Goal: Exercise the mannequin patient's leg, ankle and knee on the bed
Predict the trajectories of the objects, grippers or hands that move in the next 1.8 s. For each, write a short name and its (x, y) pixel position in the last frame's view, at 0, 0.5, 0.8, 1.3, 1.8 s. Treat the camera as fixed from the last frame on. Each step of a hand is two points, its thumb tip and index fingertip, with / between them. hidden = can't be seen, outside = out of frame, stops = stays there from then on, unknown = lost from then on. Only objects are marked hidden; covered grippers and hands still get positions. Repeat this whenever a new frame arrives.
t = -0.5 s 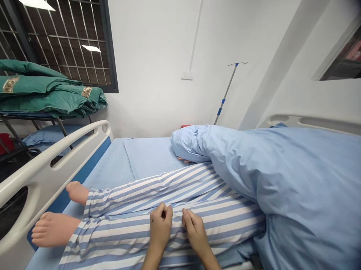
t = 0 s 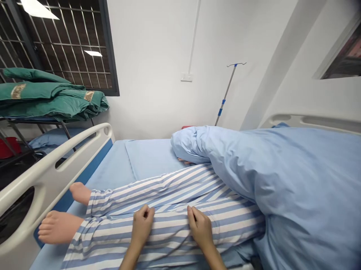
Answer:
left hand: (152, 207)/(146, 218) (107, 207)/(108, 216) (108, 204)/(109, 214) (139, 200)/(137, 212) (169, 202)/(167, 214)
right hand: (189, 208)/(191, 220) (111, 207)/(110, 221) (112, 204)/(110, 218) (146, 203)/(148, 216) (177, 204)/(178, 217)

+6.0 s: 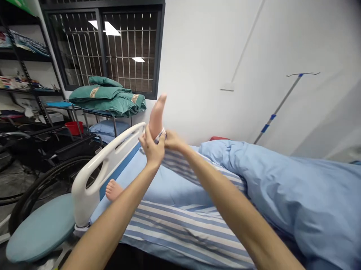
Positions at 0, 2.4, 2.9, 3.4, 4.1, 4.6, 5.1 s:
mannequin leg in striped pajamas: (187, 167) (183, 172) (157, 165) (169, 193) stops
mannequin leg in striped pajamas: (189, 231) (189, 231) (189, 231) (188, 226) (205, 205) (190, 231) (205, 205)
right hand: (165, 138)/(164, 136) (141, 166)/(146, 157) (139, 187)/(140, 178) (132, 209)/(133, 193) (146, 167)/(150, 152) (128, 218)/(131, 201) (153, 163)/(154, 148)

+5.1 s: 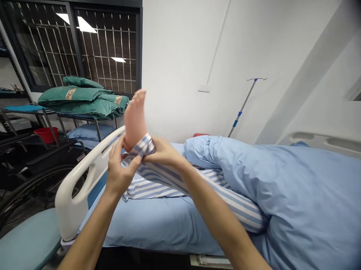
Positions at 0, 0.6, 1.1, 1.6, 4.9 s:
mannequin leg in striped pajamas: (189, 187) (185, 205) (182, 215) (186, 175) (184, 217)
left hand: (139, 155)/(127, 136) (114, 187)/(114, 185) (112, 203)/(113, 200) (155, 136)/(140, 123) (115, 215)/(112, 210)
right hand: (143, 159)/(142, 145) (124, 193)/(126, 179) (124, 208)/(125, 193) (156, 146)/(155, 136) (142, 231)/(139, 232)

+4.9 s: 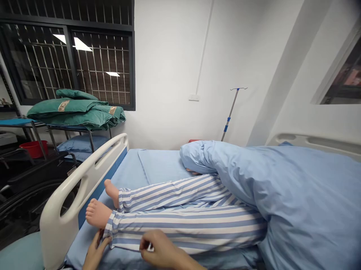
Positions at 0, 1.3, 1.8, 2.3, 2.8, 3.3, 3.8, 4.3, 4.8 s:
mannequin leg in striped pajamas: (171, 193) (182, 168) (197, 153) (192, 158) (186, 166) (194, 157) (187, 166) (190, 162) (196, 158)
left hand: (109, 234)/(106, 228) (133, 182)/(134, 178) (163, 185)/(160, 180) (145, 179)/(143, 172) (135, 181)/(135, 174) (166, 190)/(160, 187) (138, 181)/(136, 176) (141, 180)/(139, 175) (161, 188)/(157, 184)
right hand: (141, 248)/(137, 251) (165, 197)/(165, 197) (187, 168)/(188, 168) (179, 174)/(178, 171) (171, 186)/(170, 185) (188, 173)/(187, 167) (173, 186)/(173, 185) (176, 179)/(174, 176) (187, 171)/(184, 166)

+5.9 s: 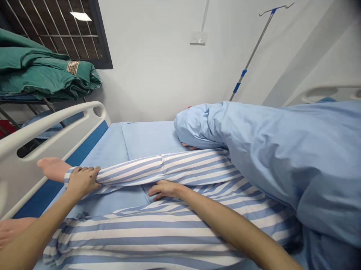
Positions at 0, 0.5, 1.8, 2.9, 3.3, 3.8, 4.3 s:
mannequin leg in striped pajamas: (161, 170) (177, 137) (161, 173) (154, 179) stops
mannequin leg in striped pajamas: (172, 240) (172, 240) (172, 240) (166, 241) (180, 224) (195, 198) (185, 230)
left hand: (100, 181)/(100, 172) (130, 167)/(125, 162) (101, 185)/(103, 175) outside/(84, 241) (69, 262)/(93, 223) (121, 243)/(126, 225) (48, 253)/(79, 220)
right hand: (150, 192)/(148, 190) (161, 167)/(164, 147) (150, 196)/(147, 192) unknown

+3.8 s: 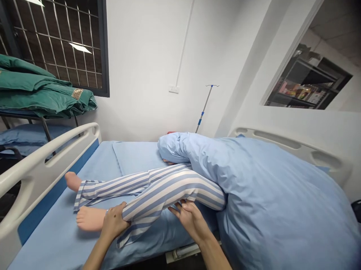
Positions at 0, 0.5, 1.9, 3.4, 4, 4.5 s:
mannequin leg in striped pajamas: (172, 187) (167, 203) (172, 194) (174, 193) (159, 208) (154, 212)
left hand: (126, 221)/(128, 211) (87, 217)/(102, 201) (112, 224)/(118, 207) (121, 225)/(124, 215) (83, 220)/(94, 207) (80, 225)/(91, 211)
right hand: (184, 205)/(181, 199) (173, 220)/(172, 218) (177, 210)/(178, 205) (184, 210)/(183, 205) (165, 220)/(165, 216) (156, 222)/(156, 220)

